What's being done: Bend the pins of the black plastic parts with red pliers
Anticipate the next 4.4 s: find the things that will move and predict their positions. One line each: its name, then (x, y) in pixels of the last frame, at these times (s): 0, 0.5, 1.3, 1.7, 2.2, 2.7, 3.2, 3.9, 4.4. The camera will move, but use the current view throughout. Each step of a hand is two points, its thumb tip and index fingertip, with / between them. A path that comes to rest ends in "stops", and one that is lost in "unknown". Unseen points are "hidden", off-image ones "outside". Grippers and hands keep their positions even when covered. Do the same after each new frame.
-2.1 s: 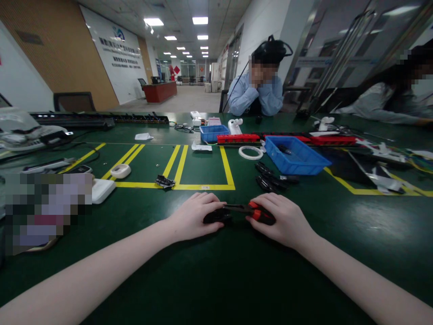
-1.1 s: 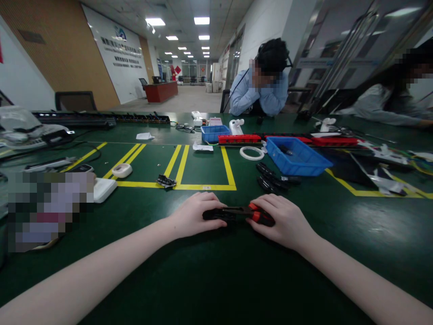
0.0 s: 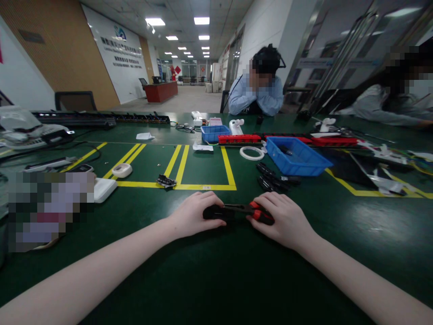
left hand: (225, 223)/(223, 210) (225, 224)/(223, 210) (225, 230)/(228, 211) (227, 233)/(227, 218) (228, 232)/(225, 219) (227, 232)/(225, 219) (227, 233)/(226, 219) (226, 234)/(224, 214) (226, 232)/(226, 214)

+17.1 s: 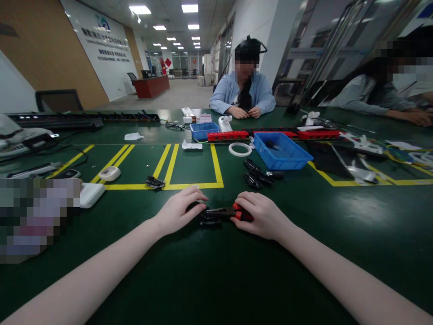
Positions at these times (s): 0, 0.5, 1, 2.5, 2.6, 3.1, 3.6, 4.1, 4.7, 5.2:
red-handled needle-nose pliers: (237, 212) (237, 212) (237, 211) (247, 215) (248, 215) (248, 218) (247, 213) (247, 215) stops
black plastic part with pins: (210, 217) (203, 217) stops
left hand: (204, 205)/(208, 202) (208, 226)/(213, 210) (208, 223)/(211, 211) (209, 222)/(212, 212) (209, 223)/(213, 212) (208, 226)/(213, 212) (207, 220)/(211, 206) (207, 221)/(211, 207) (207, 223)/(213, 208) (206, 223)/(213, 210)
right hand: (233, 217)/(234, 208) (234, 217)/(235, 207) (235, 219)/(232, 202) (252, 225)/(250, 205) (252, 224)/(251, 205) (251, 226)/(251, 210) (251, 224)/(251, 204) (249, 226)/(250, 205) (249, 228)/(251, 208) (252, 227)/(253, 208)

